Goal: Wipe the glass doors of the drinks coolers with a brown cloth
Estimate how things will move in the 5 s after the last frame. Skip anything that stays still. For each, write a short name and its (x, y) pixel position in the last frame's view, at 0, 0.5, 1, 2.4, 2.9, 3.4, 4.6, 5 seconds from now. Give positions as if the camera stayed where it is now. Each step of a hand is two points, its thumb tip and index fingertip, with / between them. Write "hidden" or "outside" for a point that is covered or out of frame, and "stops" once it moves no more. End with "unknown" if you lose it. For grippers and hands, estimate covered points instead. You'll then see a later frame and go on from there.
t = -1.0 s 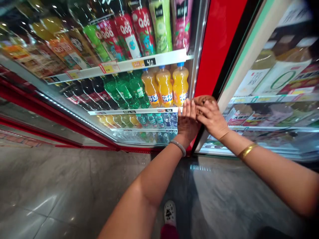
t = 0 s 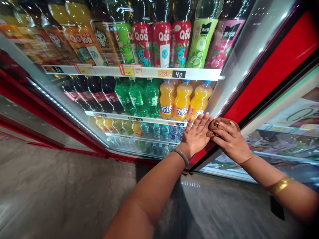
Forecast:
brown cloth: (219, 125) (205, 127) (204, 128) (174, 123) (170, 126) (169, 128) (160, 131) (153, 131)
left hand: (208, 132)/(212, 117) (196, 135)/(199, 120) (193, 135)/(196, 122) (161, 131)/(166, 116) (154, 130)/(161, 119) (150, 133)/(153, 122) (152, 133)/(153, 127) (147, 134)/(148, 127)
right hand: (215, 138)/(211, 140) (207, 138)/(202, 139) (203, 139)/(195, 135) (169, 133)/(163, 133) (167, 135)/(161, 135) (160, 141)/(153, 137) (155, 136)/(153, 137) (150, 136)/(147, 137)

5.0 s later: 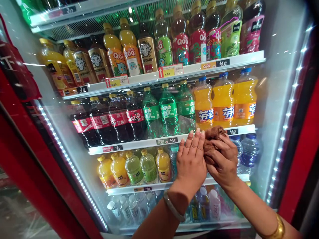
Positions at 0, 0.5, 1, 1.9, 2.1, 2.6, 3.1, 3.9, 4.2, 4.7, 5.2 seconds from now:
brown cloth: (213, 137) (204, 131) (195, 137) (195, 138) (194, 136) (177, 146) (169, 144) (169, 141) (174, 151) (167, 149) (164, 157)
left hand: (200, 150)/(203, 131) (193, 145)/(194, 126) (179, 149)/(178, 128) (183, 149)/(179, 129) (178, 148)/(174, 129) (157, 154)/(153, 138) (160, 154)/(155, 140) (158, 154)/(155, 140) (159, 154)/(155, 140) (150, 157)/(145, 144) (149, 159)/(146, 145)
right hand: (207, 149)/(205, 151) (201, 147)/(199, 147) (187, 155)/(184, 156) (187, 152)/(187, 154) (187, 152)/(185, 152) (172, 163)/(169, 160) (168, 161)/(168, 160) (165, 157)/(161, 153) (171, 162)/(166, 159) (164, 160)/(159, 159) (162, 162)/(158, 158)

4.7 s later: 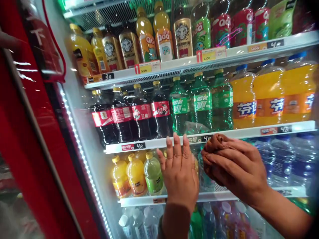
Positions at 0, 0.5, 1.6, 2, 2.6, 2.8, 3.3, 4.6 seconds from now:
brown cloth: (215, 144) (213, 154) (172, 149) (170, 151) (142, 155) (149, 174) (139, 178) (145, 186)
left hand: (189, 156)/(187, 136) (187, 159)/(187, 139) (156, 168)/(153, 150) (148, 170)/(144, 152) (131, 173)/(132, 154) (130, 175)/(129, 156) (119, 176)/(109, 161) (139, 199)/(131, 184)
right hand: (209, 160)/(207, 157) (207, 162)/(205, 156) (169, 165)/(165, 159) (164, 167)/(159, 158) (140, 170)/(133, 164) (147, 183)/(138, 181) (136, 186)/(126, 183) (143, 205)/(136, 201)

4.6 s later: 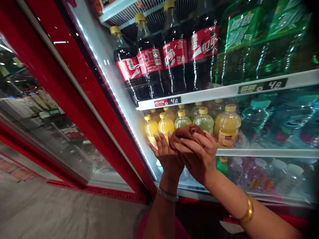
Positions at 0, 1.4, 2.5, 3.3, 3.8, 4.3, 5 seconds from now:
brown cloth: (185, 135) (275, 139) (292, 157) (307, 154) (310, 154) (303, 151) (314, 150)
left hand: (176, 147)/(170, 133) (228, 155)/(228, 136) (241, 160)/(242, 144) (262, 167)/(267, 150) (264, 166)/(273, 150) (271, 170)/(270, 148) (280, 172)/(272, 146)
right hand: (184, 149)/(180, 145) (254, 153)/(264, 148) (273, 169)/(281, 161) (287, 170)/(290, 164) (290, 169)/(296, 162) (287, 170)/(286, 160) (302, 170)/(299, 161)

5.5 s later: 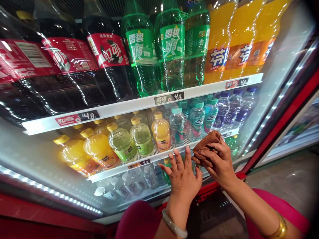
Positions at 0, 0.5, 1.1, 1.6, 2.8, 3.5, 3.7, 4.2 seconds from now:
brown cloth: (207, 143) (217, 132) (246, 122) (251, 120) (240, 109) (267, 115) (266, 105) (266, 117)
left hand: (195, 165)/(188, 149) (194, 162)/(191, 146) (225, 151)/(240, 134) (231, 145)/(250, 125) (225, 141)/(233, 117) (247, 145)/(262, 124) (249, 139)/(267, 116) (246, 150)/(254, 131)
right hand: (202, 155)/(201, 151) (208, 148)/(211, 144) (226, 145)/(240, 130) (227, 141)/(243, 123) (228, 133)/(229, 121) (250, 133)/(255, 122) (253, 128)/(257, 117) (256, 133)/(259, 124)

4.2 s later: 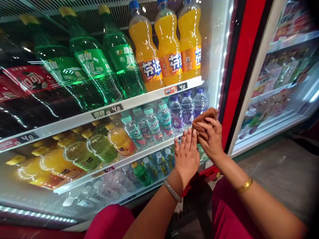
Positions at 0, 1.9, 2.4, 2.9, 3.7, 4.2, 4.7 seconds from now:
brown cloth: (204, 119) (187, 146) (190, 140) (178, 140) (160, 151) (156, 151) (148, 162)
left hand: (194, 150)/(193, 134) (194, 191)/(192, 180) (176, 159)/(176, 143) (167, 164)/(164, 147) (151, 173)/(148, 156) (142, 177)/(134, 164) (138, 181)/(129, 165)
right hand: (199, 135)/(199, 126) (184, 153)/(185, 140) (181, 149)/(186, 135) (175, 156)/(171, 144) (159, 167)/(151, 163) (154, 166)/(149, 161) (148, 176)/(141, 173)

